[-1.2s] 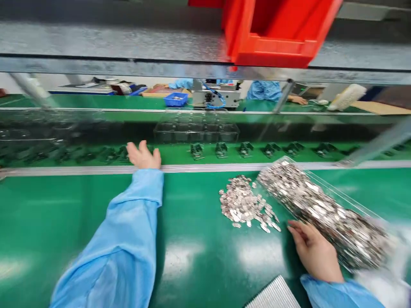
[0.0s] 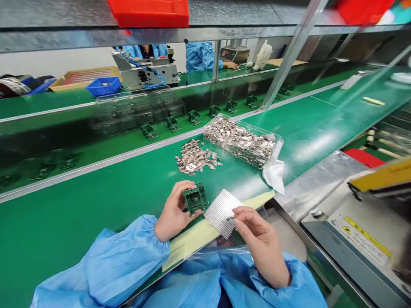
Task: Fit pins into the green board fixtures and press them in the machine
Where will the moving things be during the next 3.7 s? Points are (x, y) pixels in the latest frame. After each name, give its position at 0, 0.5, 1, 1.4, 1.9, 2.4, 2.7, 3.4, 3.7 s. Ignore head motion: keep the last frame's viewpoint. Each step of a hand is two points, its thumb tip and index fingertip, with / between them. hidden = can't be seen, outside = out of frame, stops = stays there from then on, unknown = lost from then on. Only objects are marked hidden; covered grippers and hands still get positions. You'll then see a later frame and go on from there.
green plastic fixture: (195, 199) (231, 221) (231, 222) (235, 228) (238, 200) (236, 198) (239, 201) (245, 209) (316, 271)
left hand: (202, 209)/(196, 190) (233, 232)/(231, 210) (228, 225)/(229, 211) (229, 231)/(235, 217) (236, 203)/(235, 190) (237, 202)/(234, 188) (238, 206)/(236, 192) (237, 213)/(241, 200) (287, 259)/(301, 237)
right hand: (236, 220)/(235, 225) (234, 222)/(234, 228) (235, 221)/(236, 227) (239, 226)/(244, 232) (235, 226)/(230, 239) (232, 240)/(237, 253) (255, 220)/(248, 217) (251, 217)/(255, 208) outside/(335, 257)

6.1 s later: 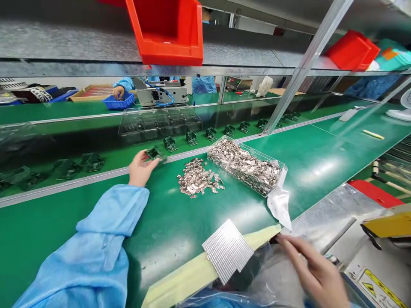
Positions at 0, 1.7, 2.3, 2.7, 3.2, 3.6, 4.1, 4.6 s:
green plastic fixture: (154, 154) (163, 150) stops
green plastic fixture: (92, 162) hidden (142, 210) (148, 205) (234, 225) (239, 240) (238, 243) (241, 256)
small metal contact piece: hidden (230, 190) (230, 190) (227, 192) (251, 234) hidden hidden hidden

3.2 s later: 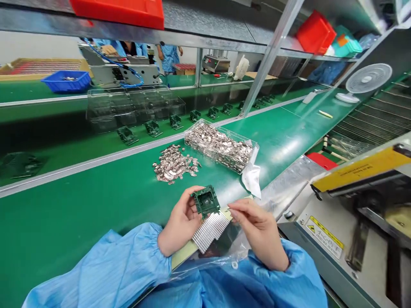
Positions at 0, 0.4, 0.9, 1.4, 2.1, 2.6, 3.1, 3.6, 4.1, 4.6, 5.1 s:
green plastic fixture: (206, 201) (211, 214) (210, 218) (210, 225) (216, 209) (215, 211) (220, 217) (220, 217) (218, 217) (218, 217) (225, 224)
left hand: (212, 216)/(202, 191) (215, 226)/(210, 203) (209, 219)/(209, 207) (210, 226)/(210, 212) (220, 216)/(214, 201) (217, 216)/(214, 202) (215, 221)/(217, 207) (215, 222)/(217, 207) (214, 222)/(216, 207) (215, 223)/(217, 209) (234, 237)/(235, 221)
right hand: (232, 210)/(227, 208) (217, 216)/(221, 210) (216, 217)/(221, 214) (213, 225)/(224, 227) (214, 236)/(209, 247) (225, 237)/(223, 242) (221, 219)/(218, 223) (221, 217)/(220, 223) (221, 218)/(219, 221) (221, 218)/(226, 226) (244, 254)/(250, 225)

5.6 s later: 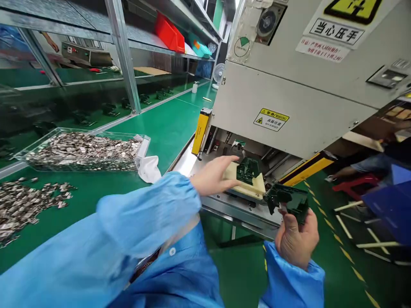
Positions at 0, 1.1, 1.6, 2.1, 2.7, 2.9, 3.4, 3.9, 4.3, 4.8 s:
green plastic fixture: (248, 169) (186, 204) (189, 200) outside outside stops
green plastic fixture: (288, 201) (219, 157) stops
green plastic fixture: hidden hidden hidden hidden hidden hidden outside outside (3, 279) (31, 275)
small metal contact piece: hidden hidden hidden hidden (83, 177) (75, 187) (73, 209) (57, 244) (38, 271) hidden
left hand: (239, 184)/(239, 160) (180, 212)/(188, 191) (183, 205)/(187, 189) outside outside unknown
right hand: (285, 213)/(294, 201) (288, 217)/(286, 220) unknown

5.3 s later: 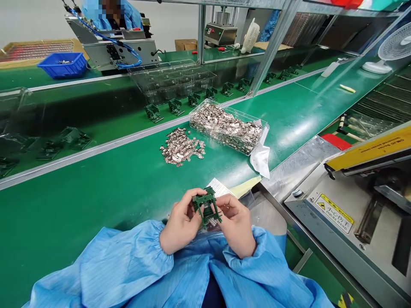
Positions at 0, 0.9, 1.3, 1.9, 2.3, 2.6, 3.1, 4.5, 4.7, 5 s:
green plastic fixture: hidden outside outside hidden hidden hidden hidden (313, 225) (311, 221) (304, 219)
green plastic fixture: (207, 206) (222, 189) (221, 187) (224, 189) (228, 194) (227, 193) (227, 195) outside outside hidden
left hand: (206, 206)/(206, 195) (223, 192)/(220, 179) (223, 189)/(219, 176) (224, 195)/(222, 181) (221, 196)/(224, 184) (221, 196)/(222, 183) (226, 198)/(224, 185) (314, 233)/(319, 210) (316, 235)/(323, 213) (307, 229)/(316, 210)
right hand: (211, 205)/(214, 207) (227, 210)/(220, 218) (217, 219)/(223, 231) (236, 195)/(230, 194) (230, 191)/(228, 198) (229, 191)/(227, 194) (238, 206)/(245, 184) outside unknown

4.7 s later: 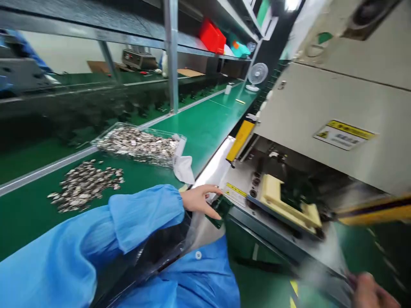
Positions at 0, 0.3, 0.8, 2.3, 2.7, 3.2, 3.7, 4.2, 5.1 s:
green plastic fixture: (217, 208) (218, 208) (33, 144) (67, 139) stops
green plastic fixture: hidden hidden outside outside (26, 243) (70, 247) (72, 253) (117, 216) (143, 210)
small metal contact piece: hidden hidden hidden (110, 216) (87, 238) hidden hidden hidden hidden
left hand: (219, 219)/(224, 197) (217, 216)/(223, 196) (41, 147)/(18, 138) outside (54, 251)/(39, 229) (84, 254)/(89, 230) (83, 253)/(90, 234) (124, 220)/(123, 207) (147, 211)/(148, 200)

